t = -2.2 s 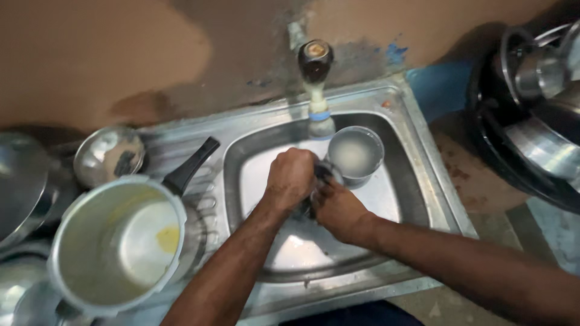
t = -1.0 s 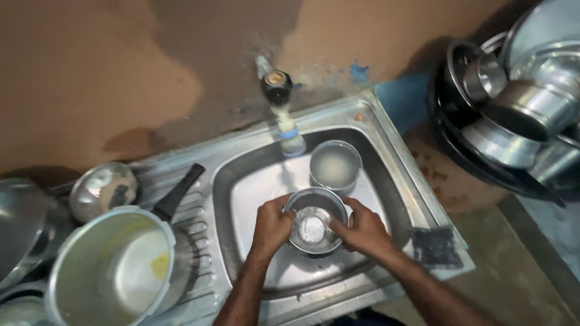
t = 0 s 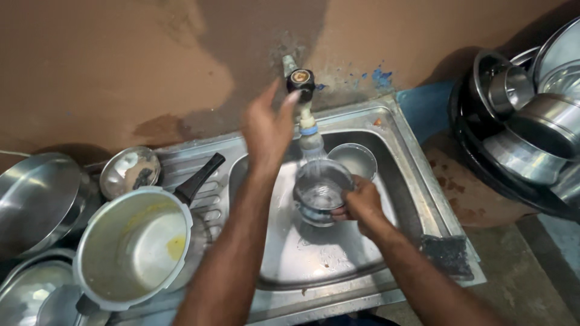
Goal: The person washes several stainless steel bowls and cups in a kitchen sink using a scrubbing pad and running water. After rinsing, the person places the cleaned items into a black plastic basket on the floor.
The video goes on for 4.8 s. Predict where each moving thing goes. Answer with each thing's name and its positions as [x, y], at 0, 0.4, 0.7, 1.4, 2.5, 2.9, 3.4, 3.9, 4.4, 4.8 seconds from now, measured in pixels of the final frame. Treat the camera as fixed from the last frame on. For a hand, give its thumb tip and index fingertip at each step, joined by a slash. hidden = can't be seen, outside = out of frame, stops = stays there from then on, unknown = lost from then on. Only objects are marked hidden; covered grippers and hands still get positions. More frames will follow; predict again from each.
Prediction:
small round steel pot: [323, 192] [303, 199] [299, 195] [300, 192] [314, 185] [307, 182] [315, 194] [344, 217] [329, 206] [303, 212]
left hand: [295, 96]/[275, 83] [269, 211]/[265, 206] [287, 222]/[292, 202] [299, 203]/[301, 206] [281, 172]/[294, 179] [276, 185]/[292, 176] [285, 181]/[305, 183] [348, 154]/[339, 156] [319, 180]/[315, 182] [290, 176]/[301, 182]
right hand: [344, 197]/[343, 180] [332, 196]/[331, 177] [329, 194]/[319, 179] [322, 174]/[319, 178] [326, 147]/[313, 159] [336, 175]/[315, 179] [333, 181]/[327, 184] [356, 208]/[354, 217] [337, 188]/[340, 195] [296, 184]/[304, 179]

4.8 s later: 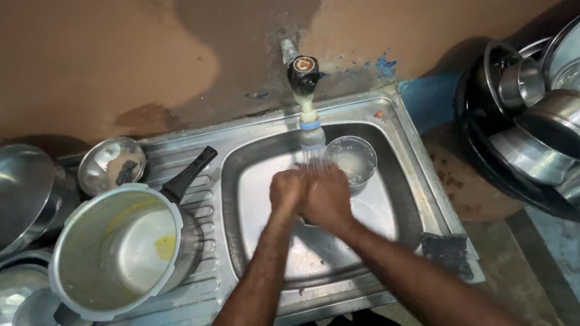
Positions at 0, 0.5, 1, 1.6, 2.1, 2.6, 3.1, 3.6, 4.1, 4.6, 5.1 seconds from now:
small round steel pot: [306, 210] [311, 195] [315, 181] [320, 185] [324, 194] [335, 207] [301, 205] [302, 211] [319, 185] [325, 216] [314, 208]
left hand: [293, 171]/[304, 178] [286, 152]/[305, 175] [286, 178]/[301, 169] [300, 176]/[299, 169] [288, 182]/[304, 183] [335, 159]/[336, 154] [280, 203]/[285, 186] [279, 210]/[282, 190] [286, 164]/[275, 164] [345, 69]/[299, 53] [336, 73]/[319, 63]
right hand: [302, 181]/[309, 176] [299, 189]/[301, 171] [345, 167]/[324, 168] [336, 162]/[326, 167] [331, 228]/[332, 215] [353, 234]/[345, 230] [315, 192]/[313, 194] [299, 159]/[306, 159] [344, 195]/[336, 172] [342, 212]/[341, 189] [344, 213]/[339, 193]

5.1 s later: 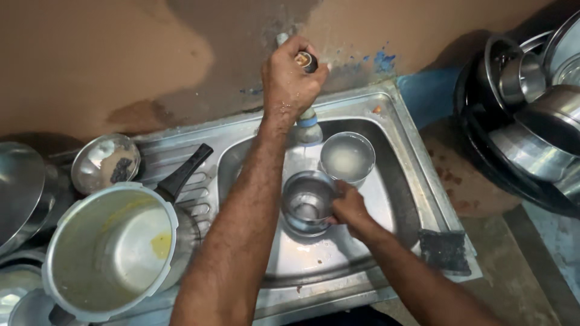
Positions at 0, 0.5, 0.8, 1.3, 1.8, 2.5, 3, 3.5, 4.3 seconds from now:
small round steel pot: [310, 203] [361, 214] [367, 190] [330, 202] [307, 216] [310, 219] [288, 206] [300, 189] [289, 186]
left hand: [331, 65]/[314, 54] [304, 214]/[310, 207] [331, 197]/[339, 195] [291, 200]/[302, 207] [245, 216]/[297, 205] [257, 219]/[285, 202] [276, 205]/[275, 178] [321, 214]/[288, 161] [245, 195]/[284, 178]
right hand: [340, 208]/[335, 188] [369, 193]/[366, 193] [316, 196]/[321, 181] [317, 184]/[322, 180] [326, 199]/[315, 176] [364, 209]/[351, 201] [442, 283]/[419, 241] [346, 196]/[325, 199] [396, 227]/[392, 208]

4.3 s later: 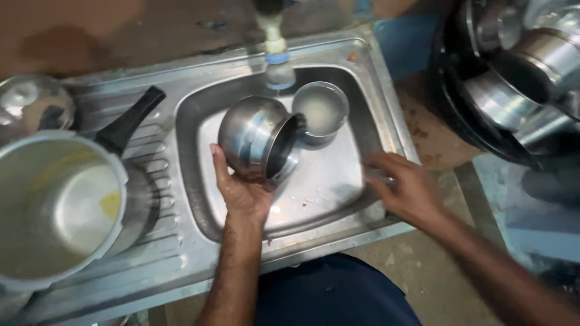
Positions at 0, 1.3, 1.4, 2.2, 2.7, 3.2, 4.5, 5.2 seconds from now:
small round steel pot: [260, 139] [278, 152] [274, 150] [251, 139] [267, 140] [276, 134] [270, 137] [255, 134]
dark square scrubbing pad: hidden [352, 164] [320, 170] hidden hidden hidden [285, 147] hidden
left hand: [210, 149]/[254, 132] [224, 153]/[258, 141] [219, 152]/[253, 140] [196, 148]/[226, 123] [208, 141]/[238, 124] [225, 145]/[267, 144] [229, 140]/[255, 133] [216, 144]/[247, 136]
right hand: [370, 181]/[367, 163] [380, 161]/[357, 150] [328, 178]/[324, 156] [274, 194]/[258, 176] [279, 190]/[258, 168] [262, 173]/[262, 161] [281, 200]/[261, 168] [288, 187]/[268, 169]

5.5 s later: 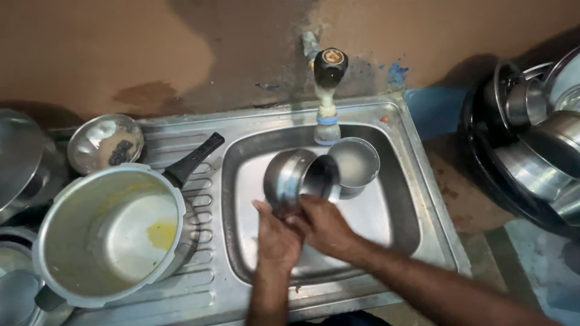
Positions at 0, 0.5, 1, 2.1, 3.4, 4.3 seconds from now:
small round steel pot: [300, 181] [280, 183] [287, 190] [318, 170] [291, 176] [274, 186]
left hand: [254, 198]/[286, 190] [256, 196]/[275, 185] [256, 193]/[277, 184] [277, 176]/[308, 186] [257, 175]/[283, 171] [231, 207]/[259, 185]
right hand: [292, 222]/[292, 213] [307, 228]/[288, 201] [302, 240]/[282, 212] [312, 212]/[309, 203] [320, 230]/[296, 207] [303, 236]/[279, 214]

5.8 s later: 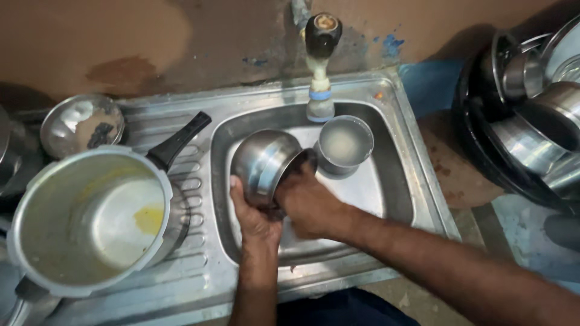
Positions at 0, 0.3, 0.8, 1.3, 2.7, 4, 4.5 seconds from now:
small round steel pot: [271, 168] [274, 167] [260, 166] [275, 163] [313, 161] [289, 162] [283, 166]
dark square scrubbing pad: hidden [306, 165] [282, 172] [297, 174] [298, 192] hidden [283, 199]
left hand: [235, 178]/[263, 161] [233, 177]/[261, 160] [216, 174]/[243, 158] [225, 173]/[256, 156] [266, 170]/[293, 178] [248, 171]/[272, 159] [240, 171]/[268, 158]
right hand: [290, 213]/[279, 194] [284, 218]/[270, 200] [318, 192]/[301, 170] [284, 220]/[266, 194] [306, 206]/[289, 196] [315, 215]/[305, 205] [300, 219]/[279, 202]

